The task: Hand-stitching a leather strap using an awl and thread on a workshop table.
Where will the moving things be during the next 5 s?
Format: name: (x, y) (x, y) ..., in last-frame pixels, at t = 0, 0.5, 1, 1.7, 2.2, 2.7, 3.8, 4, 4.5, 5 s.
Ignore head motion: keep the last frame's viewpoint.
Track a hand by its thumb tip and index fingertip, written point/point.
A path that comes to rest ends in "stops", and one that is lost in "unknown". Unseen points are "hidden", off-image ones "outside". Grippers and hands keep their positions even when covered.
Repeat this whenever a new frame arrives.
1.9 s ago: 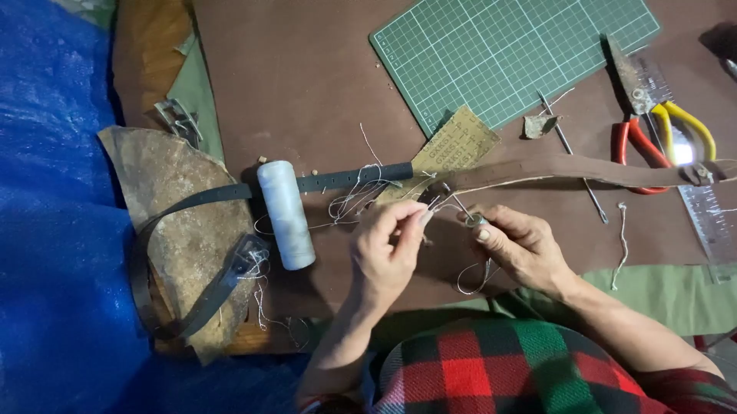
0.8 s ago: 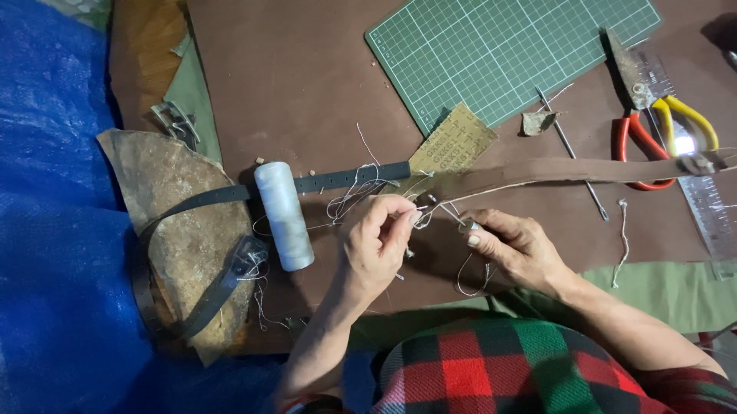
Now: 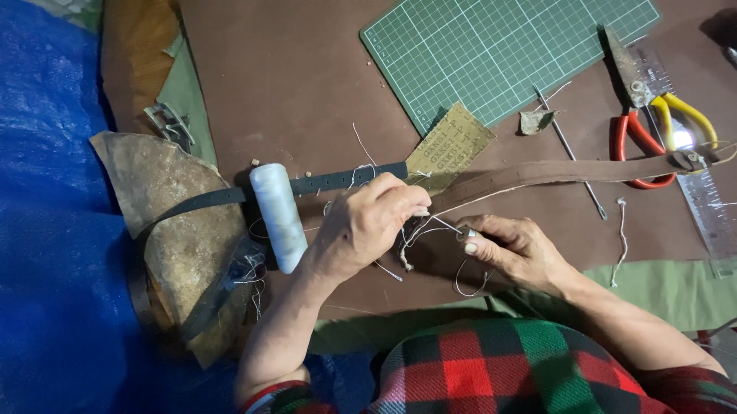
brown leather strap: (541, 173) (536, 174) (539, 170) (532, 178) (534, 176) (537, 166) (528, 174) (528, 175) (523, 178) (517, 173)
left hand: (418, 205)/(428, 199) (419, 198)/(427, 199) (414, 212)/(418, 209) (419, 209)/(427, 211) (407, 216)/(414, 215) (385, 287)/(383, 287) (445, 224)/(425, 207) (445, 222)/(424, 207) (444, 222)/(424, 207) (448, 226)/(428, 212)
right hand: (457, 242)/(452, 238) (458, 246)/(450, 236) (460, 236)/(451, 229) (455, 249)/(449, 238) (463, 240)/(449, 240) (465, 229)/(453, 228) (456, 244)/(447, 233) (464, 248)/(463, 230) (464, 257)/(462, 232) (461, 260)/(461, 235)

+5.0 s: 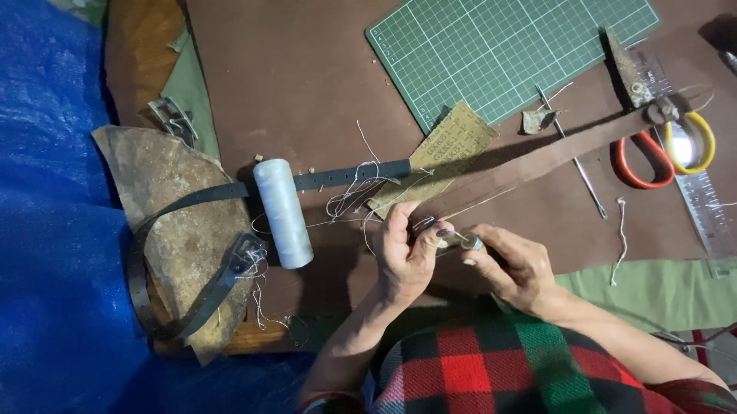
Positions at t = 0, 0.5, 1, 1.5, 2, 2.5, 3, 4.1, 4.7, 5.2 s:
brown leather strap: (521, 170) (525, 180) (514, 171) (506, 160) (506, 161) (518, 173) (516, 173) (504, 172) (495, 143) (484, 124)
wooden-handled awl: (473, 243) (473, 245) (481, 244) (480, 246) (479, 245) (490, 267) (495, 258) (488, 279) (492, 247) (490, 236)
white stitching thread: (424, 223) (426, 226) (435, 231) (433, 234) (433, 236) (447, 239) (447, 239) (452, 262) (449, 229) (447, 222)
left hand: (451, 222)/(432, 208) (452, 230)/(432, 198) (467, 231)/(437, 209) (458, 228)/(435, 229) (460, 227)/(436, 227) (480, 236)/(455, 236) (475, 233)/(454, 234) (459, 242)/(436, 232) (450, 240)/(441, 219) (441, 220)/(443, 220)
right hand: (464, 257)/(464, 232) (462, 263)/(469, 236) (472, 253)/(472, 229) (473, 257)/(476, 235) (464, 269)/(477, 229) (498, 266)/(483, 276) (484, 271)/(486, 246) (494, 281)/(482, 289) (493, 247)/(481, 238) (475, 245)/(486, 221)

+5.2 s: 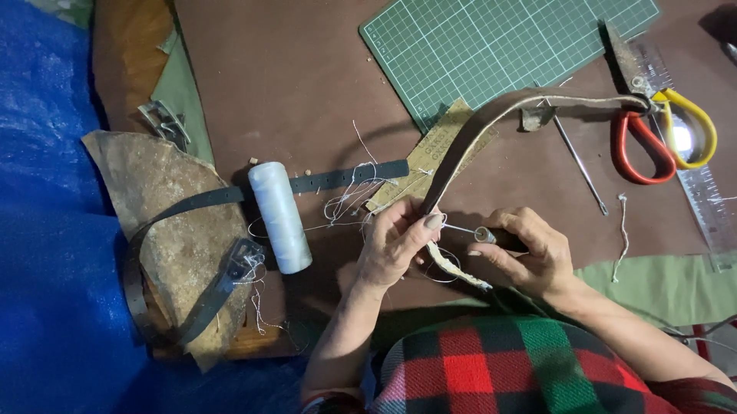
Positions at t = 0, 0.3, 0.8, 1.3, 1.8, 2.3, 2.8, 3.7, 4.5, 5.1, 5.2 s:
brown leather strap: (479, 122) (472, 118) (472, 114) (464, 119) (466, 129) stops
wooden-handled awl: (488, 236) (492, 225) (490, 218) (478, 228) (475, 234) (474, 231) (472, 231) (474, 228) (474, 230) (496, 211) (509, 195)
white stitching thread: (444, 223) (445, 209) (446, 200) (435, 210) (429, 219) (430, 214) (427, 214) (431, 213) stops
left hand: (438, 221)/(440, 220) (436, 210)/(442, 213) (436, 210)/(441, 214) (431, 206)/(438, 209) (429, 215)/(431, 213) (428, 213)/(431, 209) (432, 218)/(434, 214) (441, 222)/(435, 216) (433, 216)/(433, 215) (430, 215)/(431, 213) (436, 218)/(438, 215)
right hand: (473, 245)/(484, 221) (477, 236)/(489, 212) (471, 226)/(490, 203) (459, 238)/(472, 217) (460, 244)/(468, 225) (458, 242)/(469, 220) (456, 239)/(464, 219) (459, 237)/(467, 217) (458, 236)/(465, 218) (483, 219)/(492, 200) (498, 204)/(510, 186)

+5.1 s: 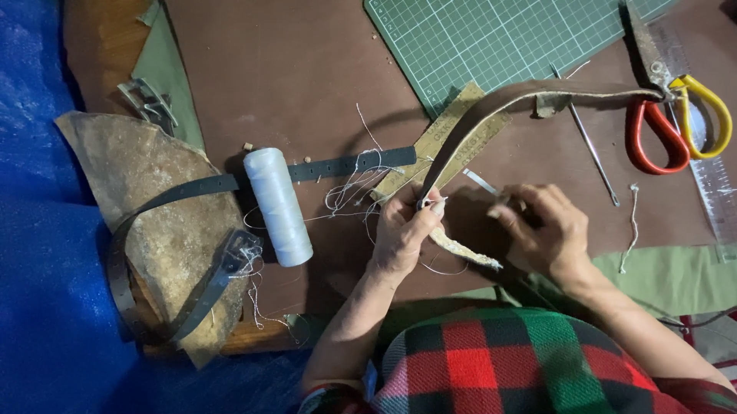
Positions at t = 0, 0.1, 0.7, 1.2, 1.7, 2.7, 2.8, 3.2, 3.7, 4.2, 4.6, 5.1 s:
brown leather strap: (479, 112) (481, 108) (501, 110) (482, 111) (504, 118) (490, 126) (489, 125) (479, 122) (502, 111) (501, 103) (506, 104) (506, 108)
wooden-handled awl: (507, 200) (520, 183) (521, 189) stops
white stitching thread: (439, 201) (445, 201) (462, 216) (468, 209) (488, 219) (502, 214) (501, 225) (487, 222) (534, 204) (566, 212) (499, 220) (517, 216)
left hand: (441, 205)/(441, 203) (447, 208)/(448, 205) (483, 235)/(467, 186) (443, 203)/(463, 198) (464, 215)/(463, 218) (459, 216)/(451, 221) (457, 215)/(450, 219) (449, 210)/(444, 216) (467, 192)/(458, 202) (474, 184)/(462, 193) (466, 189)/(461, 194) (463, 189)/(453, 198)
right hand: (494, 208)/(505, 189) (509, 193)/(523, 174) (470, 214)/(461, 206) (487, 204)/(482, 201) (507, 189)/(497, 184) (559, 202)/(545, 196) (536, 212)/(512, 197) (522, 230)/(516, 226) (609, 185)/(600, 196) (646, 188)/(632, 198) (544, 250)/(535, 247) (597, 214)/(585, 184)

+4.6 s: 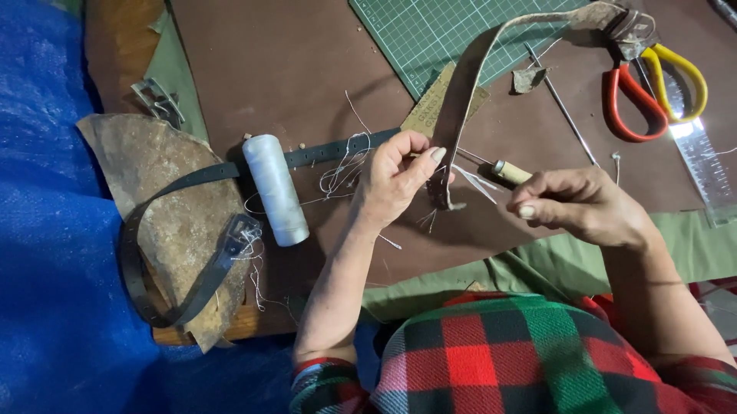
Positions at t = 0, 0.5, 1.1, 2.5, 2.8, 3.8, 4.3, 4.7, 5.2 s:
brown leather strap: (470, 69) (472, 76) (471, 74) (472, 72) (467, 70) (475, 74) (468, 74) (477, 65) (503, 66)
white stitching thread: (476, 184) (483, 166) (499, 158) (481, 152) (476, 147) (552, 141) (511, 146) (511, 146) (475, 183)
left hand: (440, 152)/(437, 160) (439, 155)/(432, 165) (438, 155)/(430, 164) (440, 152)/(434, 159) (436, 151)/(431, 160) (445, 154)/(439, 164) (445, 151)/(433, 162) (459, 140)/(456, 144) (458, 182)/(459, 168)
right hand: (523, 213)/(515, 212) (563, 167)/(552, 141) (617, 179)/(597, 173) (647, 169)/(619, 147) (656, 174)/(647, 158) (729, 91)/(732, 114) (653, 101)/(669, 95) (466, 196)/(470, 170) (504, 179)/(498, 174)

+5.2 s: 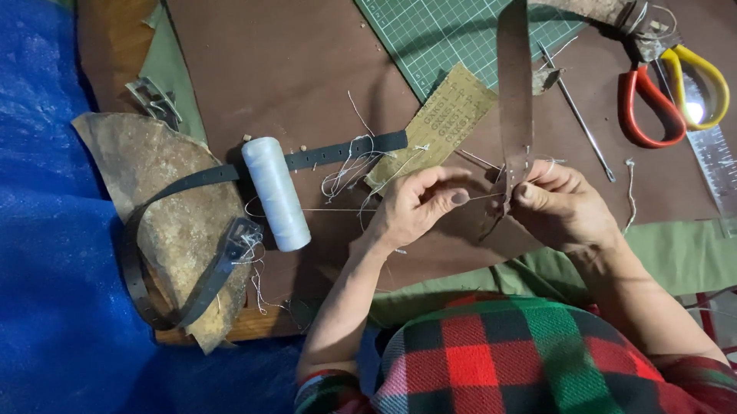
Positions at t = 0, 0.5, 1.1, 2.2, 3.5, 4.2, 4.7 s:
brown leather strap: (515, 71) (516, 72) (491, 75) (484, 75) (539, 108) (529, 112) (520, 104)
white stitching thread: (484, 197) (471, 201) (447, 193) (549, 145) (544, 149) (528, 146) (538, 128)
left hand: (465, 193)/(466, 177) (458, 211)/(453, 215) (438, 202)/(431, 169) (434, 161)/(442, 173) (462, 182)/(466, 190) (457, 177)/(459, 187) (451, 172)/(453, 180)
right hand: (513, 190)/(507, 185) (500, 184)/(495, 178) (474, 196)/(472, 184) (664, 150)/(697, 127) (479, 177)/(483, 185) (500, 173)/(500, 170) (596, 121)/(626, 80)

